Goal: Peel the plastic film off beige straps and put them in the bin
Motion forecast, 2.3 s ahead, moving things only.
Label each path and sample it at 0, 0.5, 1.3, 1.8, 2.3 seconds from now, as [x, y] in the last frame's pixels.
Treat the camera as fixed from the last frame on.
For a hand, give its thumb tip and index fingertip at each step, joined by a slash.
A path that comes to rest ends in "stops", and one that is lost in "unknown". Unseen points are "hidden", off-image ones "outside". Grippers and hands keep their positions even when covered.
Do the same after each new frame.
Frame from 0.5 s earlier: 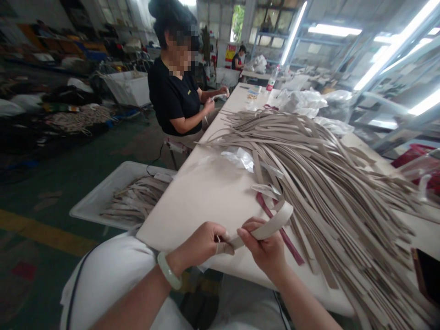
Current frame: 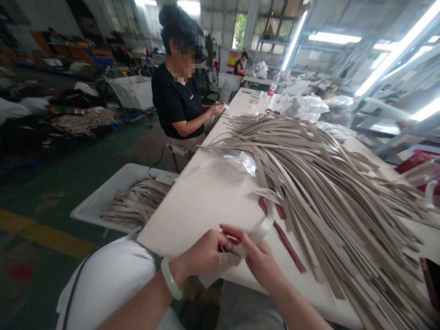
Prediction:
beige strap: [252, 238] [267, 259] [267, 264] [306, 248] [288, 237]
left hand: [239, 261]/[234, 265] [235, 282]/[235, 279] [235, 277]/[235, 277] [236, 269]/[239, 268] [240, 259]/[243, 262]
right hand: [251, 225]/[233, 223] [283, 234]/[260, 236] [247, 263]/[234, 247] [284, 231]/[261, 231] [255, 236]/[239, 233]

